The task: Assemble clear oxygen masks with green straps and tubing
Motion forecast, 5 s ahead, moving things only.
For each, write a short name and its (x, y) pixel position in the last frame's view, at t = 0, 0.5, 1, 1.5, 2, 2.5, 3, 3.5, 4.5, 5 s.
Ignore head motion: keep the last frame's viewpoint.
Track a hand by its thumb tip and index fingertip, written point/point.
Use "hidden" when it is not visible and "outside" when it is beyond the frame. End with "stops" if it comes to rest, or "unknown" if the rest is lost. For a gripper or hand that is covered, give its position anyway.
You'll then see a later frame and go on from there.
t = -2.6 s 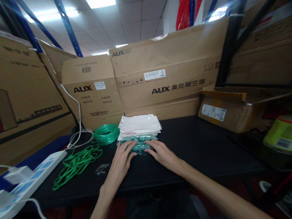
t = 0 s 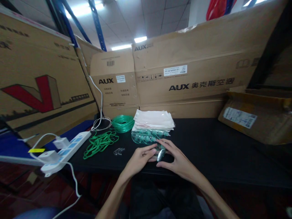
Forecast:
clear green oxygen mask: (159, 153) (168, 146) (166, 149) (166, 144) (166, 146) (169, 151) (169, 147) (171, 148) (172, 152) (172, 152)
left hand: (157, 151)/(158, 144) (140, 149)/(141, 146) (128, 148)/(127, 146) (125, 148)/(126, 147) (129, 145)/(130, 144) (163, 143)/(163, 140) (160, 143)/(159, 140) (158, 143)/(156, 141) (164, 148)/(167, 146) (168, 153)/(168, 145)
right hand: (158, 164)/(156, 141) (167, 148)/(165, 143) (165, 154)/(164, 142) (167, 146)/(165, 138) (168, 145)/(163, 141) (172, 144)/(166, 144) (167, 150)/(166, 144) (166, 149)/(168, 146) (170, 146)/(166, 150) (172, 144)/(169, 152)

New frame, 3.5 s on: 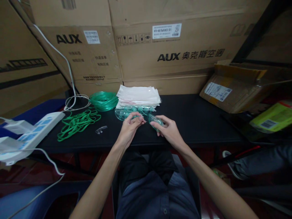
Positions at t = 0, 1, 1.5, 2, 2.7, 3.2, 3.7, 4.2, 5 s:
clear green oxygen mask: (156, 122) (156, 126) (157, 126) (156, 127) (155, 127) (156, 128) (156, 124) (154, 126) (150, 128)
small metal nose clip: (143, 119) (151, 123) (151, 123) (150, 122) (150, 121) (151, 121) (150, 120) (150, 120) (151, 123)
left hand: (143, 118)/(140, 117) (149, 123)/(151, 120) (152, 126)/(153, 120) (151, 126)/(151, 119) (151, 125)/(151, 119) (152, 126)/(150, 118) (151, 123)/(150, 124) (149, 121)/(148, 120) (152, 123)/(150, 121)
right hand: (151, 123)/(153, 120) (154, 120)/(151, 124) (157, 118)/(154, 126) (155, 120)/(153, 126) (153, 122)/(152, 124) (152, 123)/(153, 124) (152, 126)/(152, 122) (153, 123)/(153, 120) (149, 129)/(151, 128)

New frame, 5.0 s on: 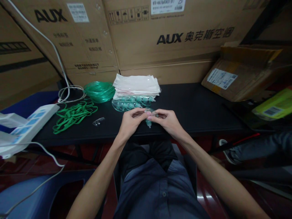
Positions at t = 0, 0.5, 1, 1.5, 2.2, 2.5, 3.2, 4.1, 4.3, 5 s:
left hand: (151, 113)/(149, 111) (148, 110)/(148, 109) (148, 110)/(149, 108) (149, 113)/(149, 105) (152, 114)/(150, 110) (148, 110)/(148, 112) (150, 112)/(149, 114) (150, 112)/(149, 115) stops
right hand: (148, 119)/(150, 118) (152, 113)/(150, 114) (152, 112)/(150, 110) (153, 114)/(152, 115) (152, 114)/(153, 115) (153, 112)/(150, 113) (153, 114)/(150, 114) (153, 116)/(150, 116) stops

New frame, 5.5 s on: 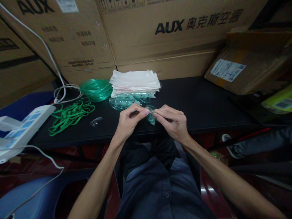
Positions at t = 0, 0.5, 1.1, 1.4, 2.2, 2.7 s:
left hand: (148, 112)/(147, 116) (150, 114)/(152, 110) (148, 111)/(148, 113) (142, 106)/(144, 103) (149, 111)/(149, 107) (151, 113)/(152, 111)
right hand: (154, 116)/(149, 114) (155, 114)/(152, 117) (155, 107)/(151, 104) (156, 108)/(151, 106) (151, 116)/(148, 105) (155, 116)/(150, 112)

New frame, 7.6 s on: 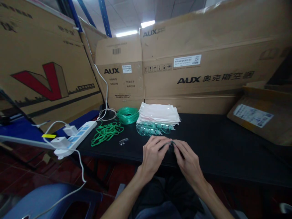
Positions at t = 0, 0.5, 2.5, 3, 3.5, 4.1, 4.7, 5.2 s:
clear green oxygen mask: (172, 145) (173, 144) (173, 146) (173, 146) (177, 144) (187, 145) stops
green elastic strap: hidden hidden (109, 129) (101, 103) (151, 102) (167, 142) (172, 143) (170, 145)
left hand: (169, 144)/(173, 141) (121, 129)/(121, 129) (109, 129)/(106, 128) (100, 107)/(98, 106) (146, 106)/(143, 106) (170, 150)/(170, 150) (170, 140)/(174, 133) (175, 138)/(178, 137)
right hand: (175, 147)/(170, 143) (178, 142)/(175, 142) (178, 143)/(174, 143) (178, 143)/(175, 144) (183, 140)/(181, 144) (190, 137)/(188, 143) (188, 138)/(186, 145) (191, 137)/(187, 142)

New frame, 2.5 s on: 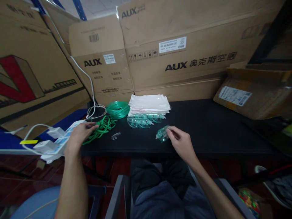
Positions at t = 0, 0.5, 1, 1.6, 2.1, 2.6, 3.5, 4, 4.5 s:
clear green oxygen mask: (162, 134) (163, 134) (166, 131) (175, 131) (175, 132) (175, 131) stops
green elastic strap: (98, 127) (83, 100) (133, 93) (157, 131) (162, 131) (160, 134) (141, 135) stops
left hand: (98, 127)/(96, 126) (83, 105)/(81, 104) (129, 97)/(127, 97) (160, 138)/(160, 138) (160, 128)/(163, 122) (164, 126)/(167, 125) (167, 128)/(169, 127) (168, 129)/(168, 129) (166, 130)/(166, 130)
right hand: (166, 131)/(164, 131) (167, 130)/(164, 131) (171, 127)/(170, 131) (177, 123)/(176, 129) (175, 124)/(174, 131) (178, 123)/(175, 128) unknown

